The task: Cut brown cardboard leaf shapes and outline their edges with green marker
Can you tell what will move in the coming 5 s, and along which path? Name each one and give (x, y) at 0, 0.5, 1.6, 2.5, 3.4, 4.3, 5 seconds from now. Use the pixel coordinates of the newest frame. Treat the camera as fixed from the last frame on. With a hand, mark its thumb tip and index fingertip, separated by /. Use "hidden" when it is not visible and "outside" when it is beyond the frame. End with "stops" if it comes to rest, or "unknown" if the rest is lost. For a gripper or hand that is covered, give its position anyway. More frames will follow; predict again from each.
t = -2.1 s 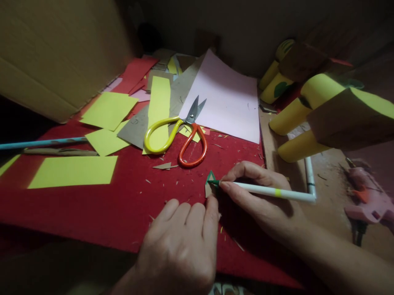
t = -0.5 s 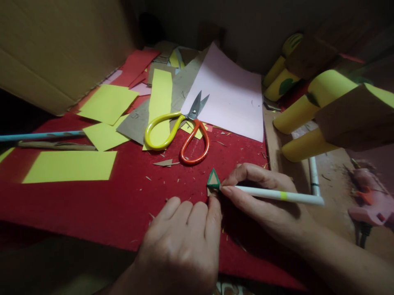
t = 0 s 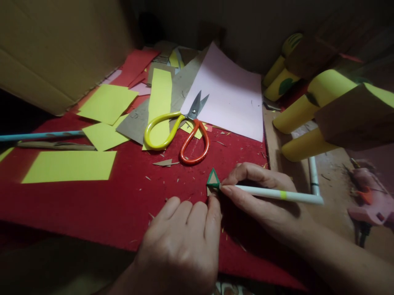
white marker with green tip and yellow band: (268, 193) (270, 192) (270, 190) (271, 191) (272, 192) (280, 180) (283, 182)
left hand: (210, 213)/(216, 199) (211, 212)/(216, 197) (212, 213)/(216, 196) (211, 216)/(215, 198) (209, 217)/(215, 199) (207, 219)/(219, 199) (207, 161)/(206, 170)
right hand: (222, 187)/(226, 195) (221, 184)/(227, 191) (222, 184)/(228, 189) (223, 187)/(231, 193) (223, 189)/(231, 194) (234, 176)/(242, 186) (235, 177)/(246, 189)

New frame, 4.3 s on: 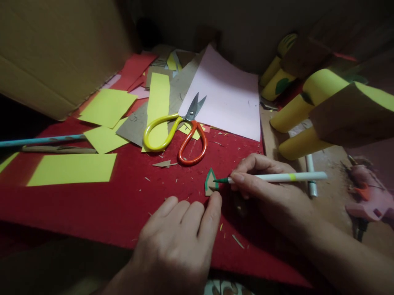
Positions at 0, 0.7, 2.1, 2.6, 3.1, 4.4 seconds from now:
white marker with green tip and yellow band: (274, 178) (278, 180) (268, 186) stops
left hand: (205, 218)/(216, 198) (205, 162)/(204, 170) (210, 173)/(204, 176) stops
right hand: (230, 175)/(239, 185) (231, 176)/(242, 187) (221, 192)/(228, 192) (222, 194)/(227, 195) (221, 196)/(228, 198) (217, 197)/(226, 197)

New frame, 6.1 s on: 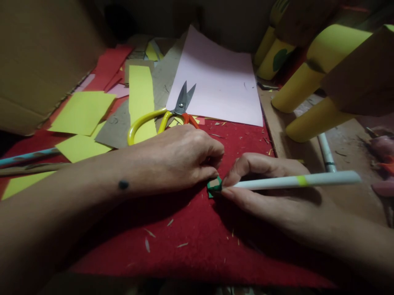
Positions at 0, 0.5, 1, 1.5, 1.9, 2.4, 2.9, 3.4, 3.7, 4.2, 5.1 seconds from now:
white marker with green tip and yellow band: (284, 182) (289, 179) (292, 179) (294, 174) (288, 179) (289, 184) (293, 176) (287, 181) (298, 167) (298, 176) (285, 180)
left hand: (210, 170)/(204, 176) (211, 170)/(205, 176) (209, 170)/(202, 176) (208, 170)/(204, 176) (209, 170)/(205, 176) (209, 170)/(204, 176) (209, 170)/(204, 176) (209, 170)/(203, 176) (209, 170)/(202, 174) (218, 137)/(215, 145) (210, 170)/(208, 177)
right hand: (223, 194)/(233, 196) (224, 195)/(236, 196) (226, 200)/(237, 201) (229, 195)/(240, 195) (224, 190)/(236, 191) (227, 198)/(237, 197) (229, 188)/(240, 190) (226, 191)/(236, 194) (230, 181)/(245, 186) (232, 180)/(242, 184) (223, 183)/(234, 189)

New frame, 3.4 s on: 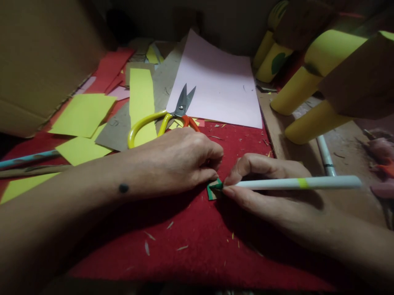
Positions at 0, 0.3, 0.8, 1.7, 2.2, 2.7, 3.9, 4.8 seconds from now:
white marker with green tip and yellow band: (286, 184) (297, 170) (297, 178) (284, 183) (288, 182) (291, 173) (343, 167) (352, 147)
left hand: (209, 172)/(203, 178) (209, 172)/(202, 176) (218, 139)/(215, 147) (210, 172)/(208, 179) stops
right hand: (226, 193)/(236, 197) (230, 184)/(245, 188) (232, 183)/(242, 186) (223, 186)/(233, 191) (222, 190)/(235, 192) (227, 186)/(239, 189) (266, 143)/(256, 150) (285, 140)/(289, 150)

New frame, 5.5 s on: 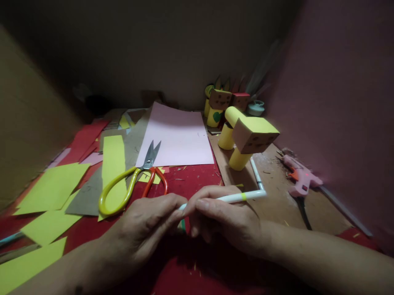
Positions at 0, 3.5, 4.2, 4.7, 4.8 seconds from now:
white marker with green tip and yellow band: (227, 200) hidden (174, 171) (285, 41) (298, 38)
white marker cap: (183, 208) hidden (148, 177) (259, 12) (283, 20)
white marker with dark band: (255, 173) (256, 90) hidden hidden hidden
right hand: (193, 199)/(185, 216) (258, 78)/(261, 79) (290, 80)/(285, 78) (320, 143)/(312, 137) (320, 147)/(312, 140)

